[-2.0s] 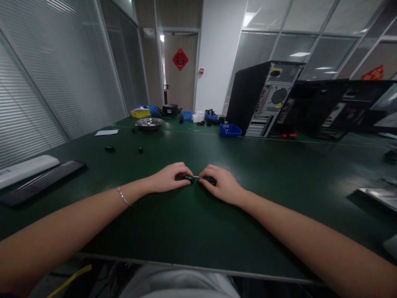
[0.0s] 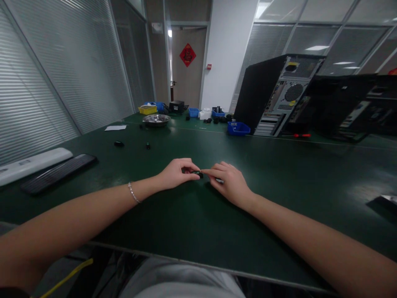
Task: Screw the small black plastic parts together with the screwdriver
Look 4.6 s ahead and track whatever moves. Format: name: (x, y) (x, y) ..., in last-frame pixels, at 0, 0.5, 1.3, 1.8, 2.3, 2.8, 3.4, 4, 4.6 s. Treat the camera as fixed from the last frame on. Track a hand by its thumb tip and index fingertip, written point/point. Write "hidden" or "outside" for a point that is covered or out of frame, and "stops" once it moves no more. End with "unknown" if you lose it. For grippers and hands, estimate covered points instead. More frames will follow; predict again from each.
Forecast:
left hand: (200, 179)/(201, 175) (201, 180)/(201, 176) (201, 183)/(201, 178) (135, 137)/(117, 123) (124, 145)/(104, 136) (129, 146)/(111, 134) (167, 142)/(165, 143) (202, 183)/(199, 177) (203, 180)/(203, 176)

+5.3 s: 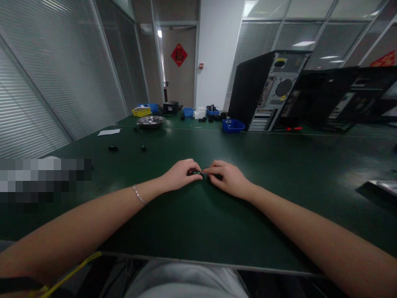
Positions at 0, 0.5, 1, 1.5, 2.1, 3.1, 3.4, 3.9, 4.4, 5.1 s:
small black plastic housing: (196, 173) (195, 173) (195, 173) (195, 170) (197, 167) (195, 164) (196, 165) (194, 173) stops
left hand: (203, 178)/(202, 175) (202, 178)/(202, 175) (202, 178)/(202, 175) (203, 173)/(202, 172) (204, 171)/(204, 170) (202, 167)/(202, 164) (202, 170)/(204, 167) (202, 179)/(203, 174) stops
right hand: (211, 177)/(202, 173) (213, 176)/(202, 172) (209, 178)/(200, 173) (210, 175)/(201, 170) (210, 173)/(201, 168) (210, 169)/(202, 165) (209, 169)/(200, 165) (211, 174)/(203, 172) stops

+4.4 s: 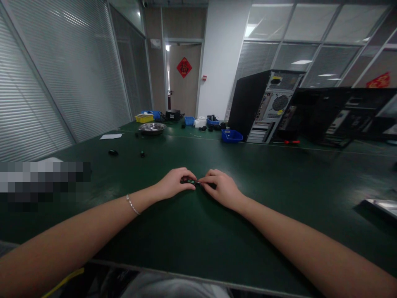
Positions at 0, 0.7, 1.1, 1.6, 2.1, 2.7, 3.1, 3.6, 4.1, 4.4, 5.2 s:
left hand: (196, 188)/(198, 183) (197, 187)/(196, 184) (196, 185)/(196, 183) (196, 181)/(197, 179) (196, 179)/(197, 177) (196, 187)/(197, 183) (196, 187)/(197, 183) (196, 188)/(197, 184) (195, 187)/(197, 183) (196, 186)/(198, 183) (196, 182)/(198, 179)

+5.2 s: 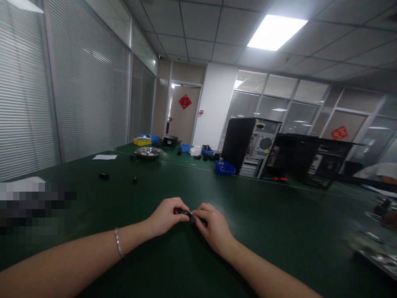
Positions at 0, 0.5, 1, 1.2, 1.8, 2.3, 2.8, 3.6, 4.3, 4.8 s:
left hand: (190, 219)/(192, 215) (190, 221)/(191, 216) (190, 221)/(191, 216) (190, 220)/(191, 216) (189, 218)/(191, 214) (190, 223)/(191, 219) (189, 224)/(192, 220) (191, 218)/(192, 214) (186, 227)/(191, 220) (190, 228)/(192, 221)

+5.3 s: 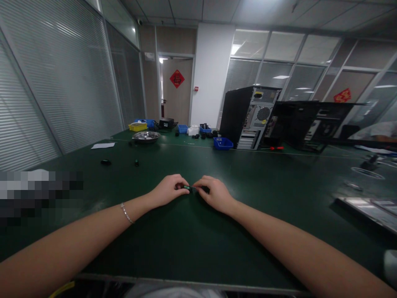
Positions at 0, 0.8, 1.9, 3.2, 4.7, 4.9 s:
small black-handled screwdriver: (203, 189) (203, 189) (203, 189) (204, 187) (203, 187) (218, 186)
left hand: (191, 192)/(190, 189) (190, 191)/(192, 189) (191, 190)/(192, 189) (187, 191)/(189, 186) (181, 187)/(184, 184) (182, 189)/(187, 183)
right hand: (199, 189)/(193, 189) (199, 190)/(193, 190) (198, 189)/(192, 189) (198, 188)/(194, 188) (196, 187)/(193, 186) (186, 194)/(186, 191)

